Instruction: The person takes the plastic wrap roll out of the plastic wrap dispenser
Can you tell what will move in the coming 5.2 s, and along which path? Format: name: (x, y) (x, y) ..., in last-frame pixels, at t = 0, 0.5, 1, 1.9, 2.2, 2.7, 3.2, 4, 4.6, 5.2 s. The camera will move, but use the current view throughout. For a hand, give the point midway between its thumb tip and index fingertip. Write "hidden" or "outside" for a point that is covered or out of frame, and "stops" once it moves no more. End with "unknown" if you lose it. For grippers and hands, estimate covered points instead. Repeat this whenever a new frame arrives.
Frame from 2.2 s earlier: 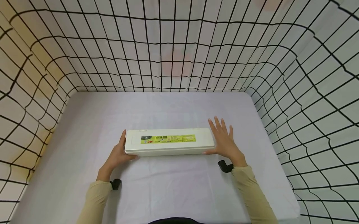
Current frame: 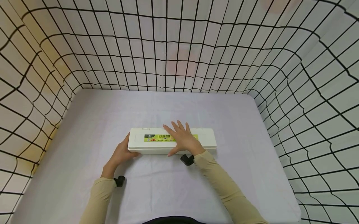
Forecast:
white dispenser lid with yellow label: (172, 138) (172, 138) (172, 138) (178, 129) (185, 126) (196, 123) (208, 120) (228, 121) (242, 122) (259, 129)
right hand: (169, 140) (169, 140) (169, 139) (174, 131) (180, 127) (191, 123) (203, 119) (222, 119) (237, 118) (254, 124)

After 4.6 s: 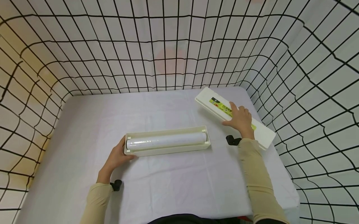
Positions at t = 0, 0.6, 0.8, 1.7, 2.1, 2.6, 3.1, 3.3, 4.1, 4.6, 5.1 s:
white dispenser lid with yellow label: (234, 115) (252, 121) (255, 123) (254, 127) stops
right hand: (228, 112) (247, 116) (250, 118) (250, 123) (248, 124) (249, 123) (251, 121) (251, 121) (246, 117) (230, 120) (212, 130)

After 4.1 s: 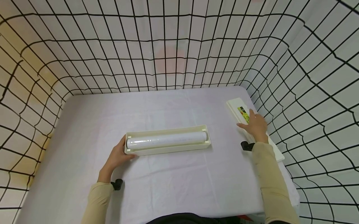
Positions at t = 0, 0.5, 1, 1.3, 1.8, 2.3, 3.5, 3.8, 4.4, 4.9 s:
right hand: (246, 117) (230, 120) (213, 130) (206, 134) (199, 135) (195, 136) (189, 137) stops

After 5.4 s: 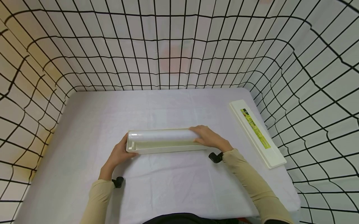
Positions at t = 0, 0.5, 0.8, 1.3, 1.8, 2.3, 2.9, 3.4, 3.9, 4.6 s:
plastic wrap roll: (169, 134) (169, 130) (172, 126) (181, 119) (191, 114) (202, 113) (218, 117) (224, 122) (228, 125) hidden
right hand: (193, 135) (196, 131) (199, 129) (207, 126) (215, 125) (223, 125) (236, 130) (241, 136) (244, 140) unknown

